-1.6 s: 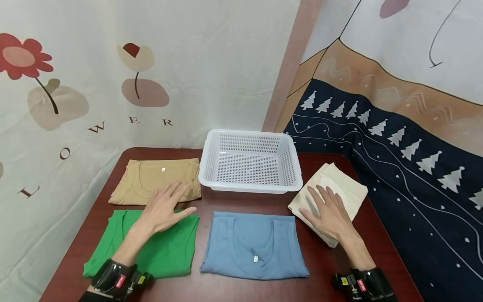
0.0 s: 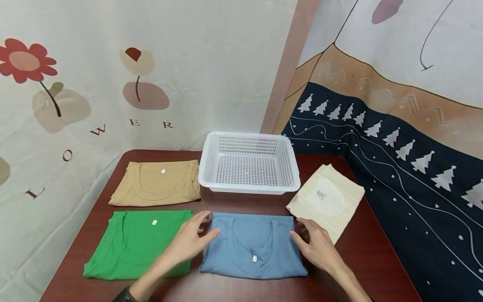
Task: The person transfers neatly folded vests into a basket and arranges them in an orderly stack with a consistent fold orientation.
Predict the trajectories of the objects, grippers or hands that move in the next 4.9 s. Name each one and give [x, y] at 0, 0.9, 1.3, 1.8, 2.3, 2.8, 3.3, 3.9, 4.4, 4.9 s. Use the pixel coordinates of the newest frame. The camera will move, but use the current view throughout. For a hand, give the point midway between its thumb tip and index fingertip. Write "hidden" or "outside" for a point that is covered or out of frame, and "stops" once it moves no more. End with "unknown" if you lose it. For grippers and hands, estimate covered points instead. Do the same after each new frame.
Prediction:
folded blue vest: [253, 246] [253, 246] [254, 245] [253, 246] [253, 246] [254, 245] [252, 236] [251, 211] [249, 186] [250, 168]
left hand: [215, 222] [218, 221] [219, 219] [223, 229] [220, 236] [219, 233] [214, 224] [211, 197] [209, 168] [212, 150]
right hand: [295, 227] [290, 226] [290, 224] [289, 231] [289, 239] [292, 237] [291, 230] [291, 203] [292, 180] [291, 163]

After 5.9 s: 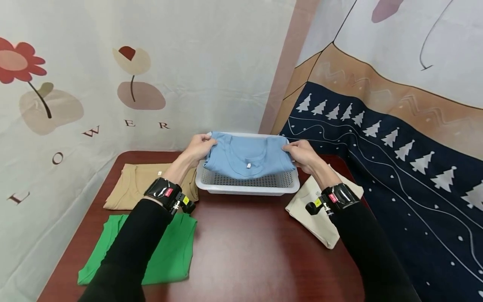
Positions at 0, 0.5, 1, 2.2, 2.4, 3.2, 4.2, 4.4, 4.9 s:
folded blue vest: [249, 156] [249, 160] [247, 165] [247, 170] stops
left hand: [215, 139] [215, 147] [218, 152] [221, 158] [221, 160] [227, 155] [236, 153] [236, 153] [235, 157]
right hand: [283, 149] [283, 154] [279, 157] [275, 162] [275, 161] [268, 168] [264, 153] [263, 154] [260, 159]

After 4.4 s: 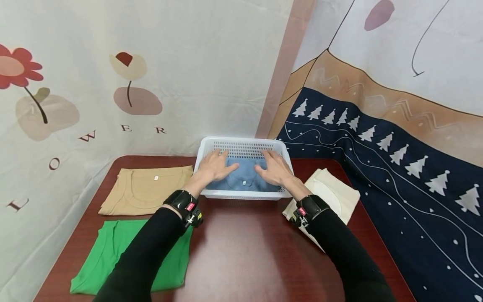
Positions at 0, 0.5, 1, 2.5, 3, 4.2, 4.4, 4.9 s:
left hand: [233, 157] [232, 161] [228, 165] [168, 198] [143, 208] [109, 225] [106, 227] [105, 233]
right hand: [260, 158] [257, 163] [258, 167] [229, 195] [208, 206] [180, 227] stops

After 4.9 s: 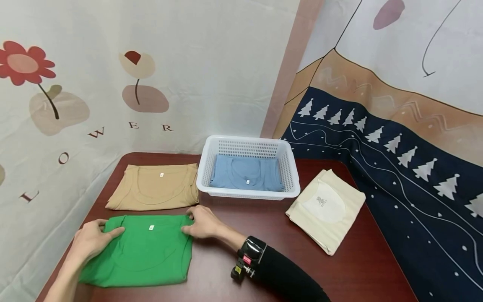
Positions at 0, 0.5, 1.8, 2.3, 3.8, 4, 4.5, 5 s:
folded green vest: [142, 250] [141, 249] [140, 253] [140, 253] [185, 236] [193, 233] [212, 222] [230, 212]
left hand: [112, 227] [116, 231] [115, 231] [115, 231] [155, 217] [163, 213] [181, 202] [200, 188]
right hand: [184, 222] [182, 225] [181, 238] [180, 246] [222, 221] [229, 217] [250, 206] [266, 201]

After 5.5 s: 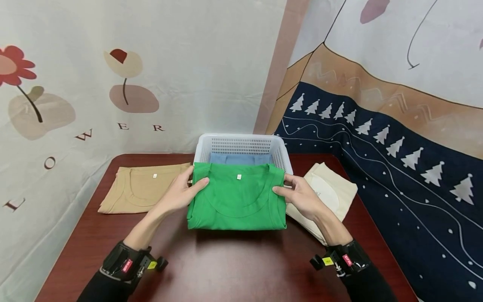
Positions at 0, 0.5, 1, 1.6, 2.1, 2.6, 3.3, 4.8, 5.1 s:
folded green vest: [238, 197] [243, 182] [244, 171] [245, 157] [247, 151] [245, 149] [242, 155] [241, 167] [242, 167]
left hand: [207, 174] [213, 161] [215, 151] [216, 138] [218, 132] [219, 133] [217, 141] [213, 155] [213, 149]
right hand: [273, 185] [279, 172] [281, 160] [283, 146] [282, 140] [278, 138] [271, 145] [270, 157] [271, 159]

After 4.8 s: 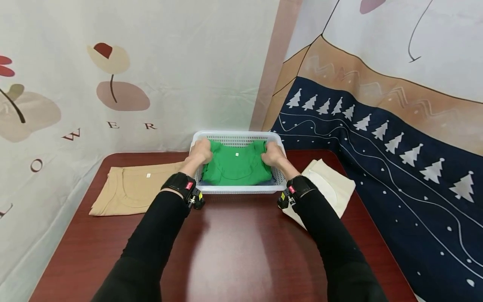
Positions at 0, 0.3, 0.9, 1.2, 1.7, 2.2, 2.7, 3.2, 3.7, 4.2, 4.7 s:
left hand: [208, 154] [208, 148] [209, 161] [209, 161] [211, 154] [212, 148] [213, 146] [216, 146] [219, 146] [220, 151] [233, 158]
right hand: [267, 154] [267, 157] [267, 157] [267, 157] [265, 158] [261, 158] [260, 152] [262, 149] [265, 149] [268, 151] [281, 158]

